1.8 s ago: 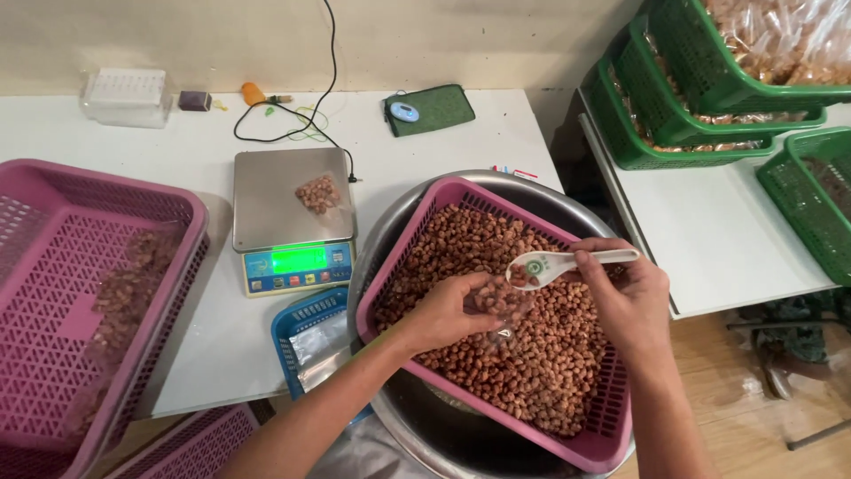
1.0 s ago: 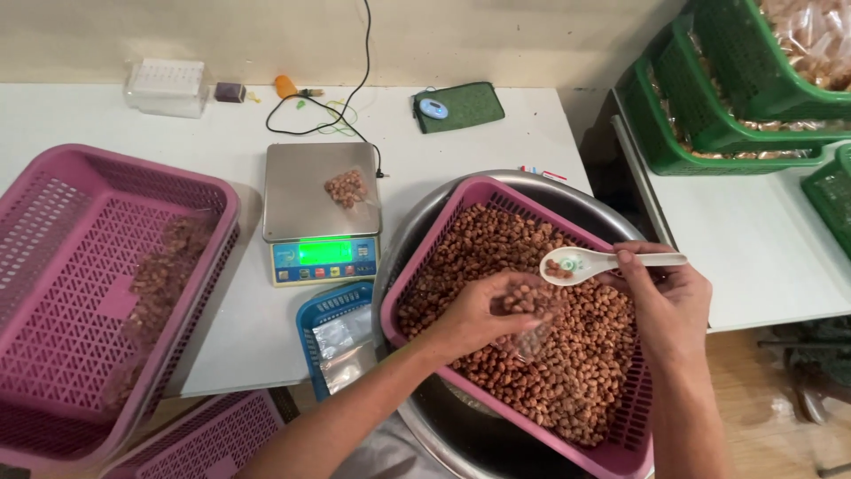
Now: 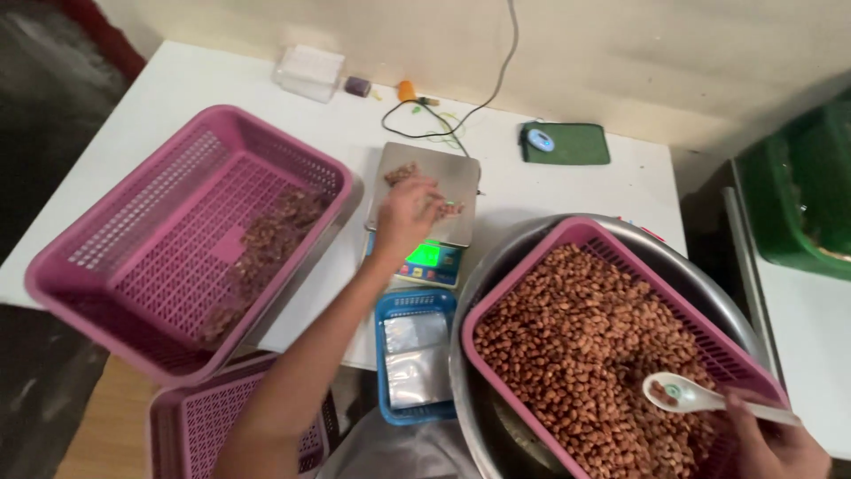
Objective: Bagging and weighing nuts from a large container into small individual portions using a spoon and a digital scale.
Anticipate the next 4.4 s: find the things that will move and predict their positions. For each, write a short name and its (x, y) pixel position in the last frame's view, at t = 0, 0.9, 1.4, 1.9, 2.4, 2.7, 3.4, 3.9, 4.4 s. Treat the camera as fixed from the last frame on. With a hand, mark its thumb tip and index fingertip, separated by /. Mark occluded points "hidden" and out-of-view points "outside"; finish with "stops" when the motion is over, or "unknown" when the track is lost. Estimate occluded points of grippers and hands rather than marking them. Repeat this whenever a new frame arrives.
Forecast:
white plastic soup spoon: (695, 397) (723, 416) (676, 399) (692, 377) (693, 358) (705, 359) (687, 389) (682, 401) (699, 381)
small clear bag of nuts: (400, 176) (400, 176) (400, 176) (400, 176) (400, 176) (400, 176) (402, 172) (233, 223) hidden
small clear bag of nuts: hidden hidden (416, 314) (573, 360) (600, 368) (594, 393) (447, 197) stops
left hand: (436, 202)/(437, 200) (431, 376)/(424, 347) (416, 307)/(432, 306) (583, 373)/(576, 365) (606, 388)/(617, 359) (616, 377)/(620, 371) (404, 205)/(414, 177) (213, 218)/(209, 206) (423, 361)/(425, 329)
right hand: (730, 393)/(732, 393) (750, 417)/(760, 419) (692, 393)/(693, 392) (726, 372)/(723, 367) (712, 368)/(710, 360) (747, 357)/(741, 353) (718, 391)/(725, 383) (711, 395)/(717, 394) (720, 389)/(727, 384)

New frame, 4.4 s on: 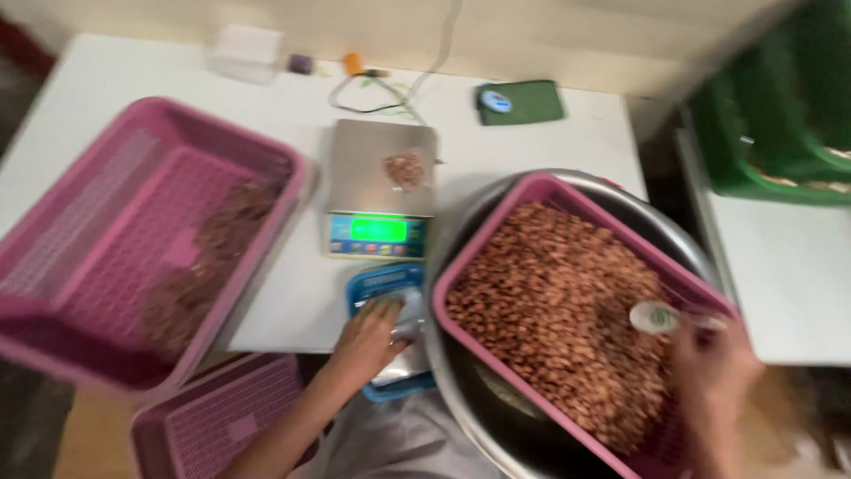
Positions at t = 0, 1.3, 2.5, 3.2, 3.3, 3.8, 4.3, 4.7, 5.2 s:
white plastic soup spoon: (665, 318) (627, 310) (674, 282) (656, 318) (658, 325) (631, 323) (666, 311) (671, 319) (652, 356)
small clear bag of nuts: (404, 169) (404, 169) (404, 169) (404, 169) (404, 169) (424, 199) (548, 335) (513, 331) (180, 257)
small clear bag of nuts: hidden (534, 290) (588, 309) (378, 158) (354, 161) stops
left hand: (403, 337)/(400, 306) (542, 302)/(531, 298) (583, 333)/(591, 303) (400, 153)/(398, 148) (380, 173)/(388, 158) (413, 173)/(413, 167) (549, 365)/(566, 319) (518, 317)/(517, 316) (209, 264)/(198, 254)
right hand: (684, 322)/(691, 317) (625, 305)/(624, 302) (706, 281)/(706, 274) (684, 316)/(683, 314) (683, 324)/(685, 323) (653, 320)/(649, 314) (688, 318)/(690, 312) (705, 329)/(710, 320) (681, 352)/(685, 348)

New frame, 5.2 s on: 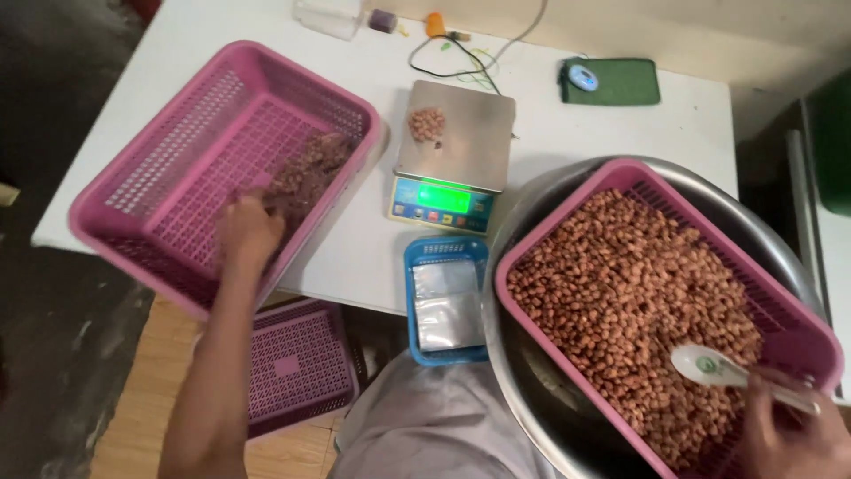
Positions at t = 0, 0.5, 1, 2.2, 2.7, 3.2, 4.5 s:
white plastic soup spoon: (725, 371) (733, 371) (718, 341) (774, 303) (745, 346) (705, 340) (786, 330)
small clear bag of nuts: (427, 126) (427, 126) (427, 126) (427, 126) (427, 126) (427, 127) (650, 329)
small clear bag of nuts: hidden (459, 286) (537, 275) (670, 317) (519, 139) (479, 136) (479, 136)
left hand: (279, 213)/(269, 201) (456, 297)/(451, 295) (533, 268)/(542, 263) (668, 335)/(675, 311) (533, 141)/(534, 141) (422, 138)/(423, 131) (651, 362)/(667, 315)
right hand: (762, 372)/(768, 369) (762, 365)/(766, 378) (721, 343)/(719, 337) (821, 309)/(821, 302) (780, 350)/(778, 345) (732, 341)/(729, 336) (831, 341)/(834, 335)

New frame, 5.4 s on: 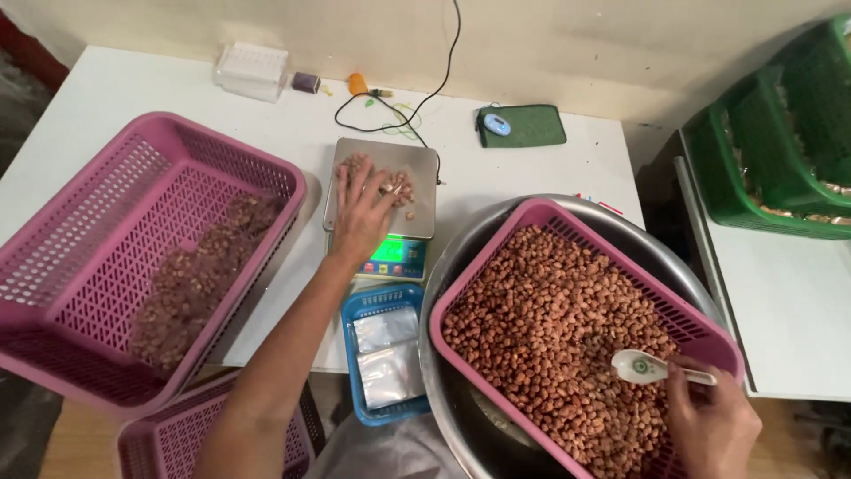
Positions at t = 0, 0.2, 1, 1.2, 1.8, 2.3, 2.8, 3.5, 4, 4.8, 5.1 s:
white plastic soup spoon: (653, 369) (641, 355) (596, 343) (598, 343) (613, 358) (592, 376) (597, 386) (625, 385) (613, 333) (631, 371) (589, 316)
small clear bag of nuts: (355, 169) (351, 172) (351, 172) (351, 172) (351, 172) (351, 172) (351, 172) (351, 172) (352, 180) (545, 358) (526, 360)
small clear bag of nuts: (398, 190) (401, 196) (538, 374) (545, 378) (565, 368) (563, 388) (565, 388) (400, 179) stops
left hand: (395, 204)/(396, 189) (398, 192)/(401, 188) (539, 402)/(559, 336) (539, 406)/(559, 341) (562, 404)/(578, 327) (575, 411)/(585, 336) (569, 421)/(588, 351) (410, 201)/(417, 182) (343, 173)/(346, 171) (541, 386)/(559, 339) (527, 380)/(543, 340)
right hand: (674, 371)/(682, 363) (661, 358)/(664, 347) (617, 329)/(606, 314) (618, 327)/(611, 311) (601, 373)/(584, 357) (579, 416)/(592, 407) (591, 410)/(588, 394) (600, 379)/(598, 368) (600, 338)/(605, 322) (612, 339)/(602, 324) (584, 329)/(587, 314)

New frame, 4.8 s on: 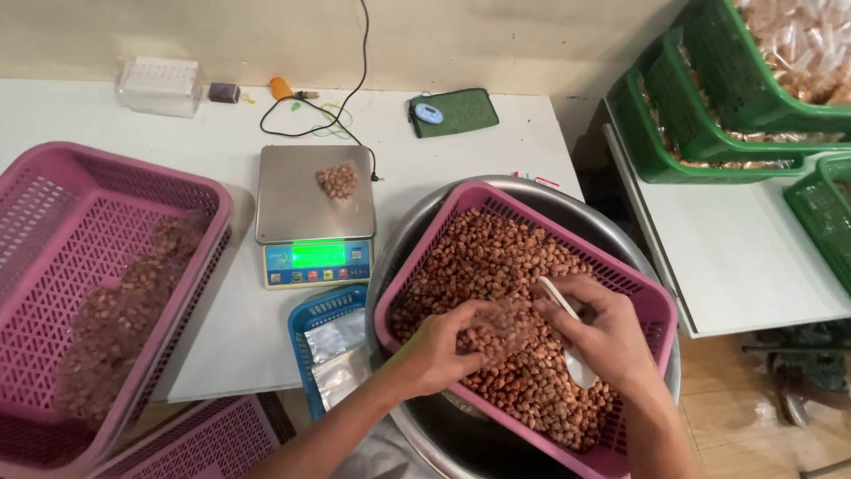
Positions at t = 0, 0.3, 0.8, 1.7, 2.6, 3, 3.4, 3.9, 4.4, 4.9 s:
white plastic soup spoon: (568, 333) (532, 288) (556, 319) (606, 336) (567, 314) (561, 299) (557, 284) (588, 293) (593, 329) (567, 274)
small clear bag of nuts: (489, 334) (471, 339) (478, 338) (75, 356) hidden hidden hidden hidden hidden hidden
small clear bag of nuts: (336, 181) (336, 181) (336, 181) (336, 181) (336, 181) (336, 181) (336, 181) (336, 181) (336, 181) (425, 259)
small clear bag of nuts: hidden hidden hidden hidden (405, 312) (475, 305) (523, 309) (491, 312) (290, 171) (287, 171)
left hand: (488, 362)/(500, 314) (473, 358)/(485, 317) (476, 364)/(484, 322) (126, 363)/(121, 346) (403, 314)/(408, 297) (484, 312)/(477, 310) (515, 326)/(528, 300) (491, 294)/(491, 298) (319, 196)/(325, 177) (426, 262)/(418, 211)
right hand: (547, 305)/(538, 293) (530, 301)/(531, 285) (523, 307)/(526, 291) (626, 327)/(629, 323) (560, 314)/(561, 310) (580, 294)/(580, 290) (562, 297)/(560, 279) (606, 294)/(607, 283) (608, 328)/(613, 316) (545, 276)/(532, 265)

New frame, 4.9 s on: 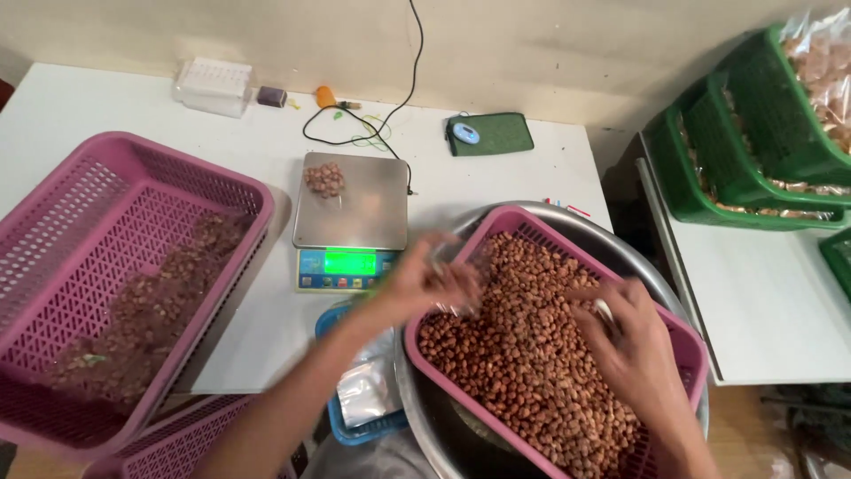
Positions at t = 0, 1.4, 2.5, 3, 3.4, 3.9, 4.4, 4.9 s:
white plastic soup spoon: (605, 314) (678, 362) (607, 359) (613, 327) (654, 332) (620, 366) (635, 374) (640, 368)
small clear bag of nuts: (324, 180) (324, 180) (324, 180) (324, 180) (324, 180) (324, 180) (302, 190) (214, 226)
small clear bag of nuts: hidden (377, 345) (538, 337) (575, 346) (557, 358) (390, 202) (370, 193) (370, 193)
left hand: (462, 287)/(457, 234) (372, 356)/(366, 340) (532, 350)/(526, 342) (564, 367)/(575, 346) (556, 351)/(564, 344) (405, 205)/(405, 199) (284, 176)/(287, 168) (234, 244)/(226, 236)
right hand: (582, 314)/(569, 301) (690, 365)/(692, 351) (634, 350)/(629, 346) (623, 338)/(616, 329) (675, 338)/(674, 326) (638, 367)/(640, 357) (653, 370)/(648, 361) (660, 362)/(676, 368)

